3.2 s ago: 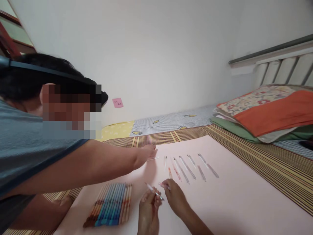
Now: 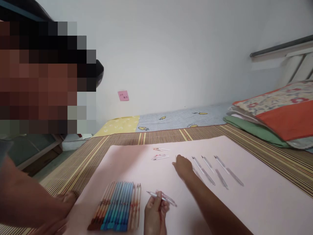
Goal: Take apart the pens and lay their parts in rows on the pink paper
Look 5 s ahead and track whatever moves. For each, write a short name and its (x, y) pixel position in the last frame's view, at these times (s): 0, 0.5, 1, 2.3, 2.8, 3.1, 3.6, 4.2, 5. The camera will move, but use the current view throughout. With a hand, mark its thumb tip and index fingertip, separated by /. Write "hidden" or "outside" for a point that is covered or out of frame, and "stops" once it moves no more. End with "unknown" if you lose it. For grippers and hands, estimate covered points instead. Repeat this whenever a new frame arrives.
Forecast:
thin white pen refill: (176, 161) (171, 164) (168, 167) (159, 166) stops
orange patterned pen barrel: (182, 179) (182, 179) (182, 179) (182, 179) (158, 178) (161, 173) (161, 162) (160, 162) (158, 163)
right hand: (175, 163)/(177, 161) (177, 171)/(177, 171) (172, 173)/(172, 172) (166, 172)/(166, 168) (160, 177)/(161, 179) (164, 174)/(163, 176) (164, 166)/(162, 167) (158, 167)/(157, 164) (161, 167)/(159, 164)

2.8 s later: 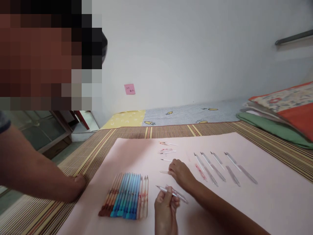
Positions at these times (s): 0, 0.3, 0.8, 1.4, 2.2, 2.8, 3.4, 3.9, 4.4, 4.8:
white pen: (170, 193) (171, 194) (171, 193) (173, 194) (173, 193) (177, 196) (177, 196) (175, 195) (174, 195) (177, 196)
translucent pink pen barrel: (180, 195) (180, 196) (181, 195) (181, 196) (183, 195) (186, 198) (186, 197) (184, 198) (183, 198) (186, 198)
orange patterned pen barrel: (166, 172) (170, 167) (170, 156) (168, 157) (167, 157) (174, 157) stops
red patterned pen barrel: (201, 172) (201, 172) (201, 172) (201, 172) (201, 172) (201, 172) hidden hidden (167, 162) (173, 163)
left hand: (173, 187)/(172, 190) (175, 187)/(173, 190) (175, 187)/(173, 191) (176, 186)/(175, 190) (177, 187)/(176, 191) (178, 188)/(179, 194) (179, 188)/(179, 193) (175, 187)/(177, 192) (178, 188)/(176, 192) (180, 188)/(179, 192)
right hand: (169, 172)/(170, 173) (175, 169)/(173, 171) (174, 161)/(171, 162) (167, 162)/(167, 159) (170, 161)/(169, 158) (207, 160)/(204, 163) (194, 155)/(192, 156) (182, 157)/(180, 158) (171, 161)/(170, 163) (175, 165)/(174, 163)

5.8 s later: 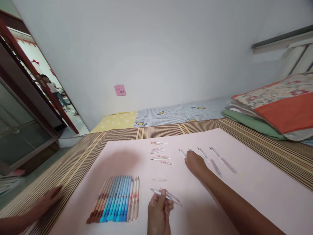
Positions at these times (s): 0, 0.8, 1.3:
white pen with dark tip: (182, 154) (173, 156) (174, 156)
white pen with dark tip: (190, 151) (187, 167) (187, 167)
right hand: (187, 158)/(187, 159) (178, 161)/(179, 158) (179, 161)/(179, 158)

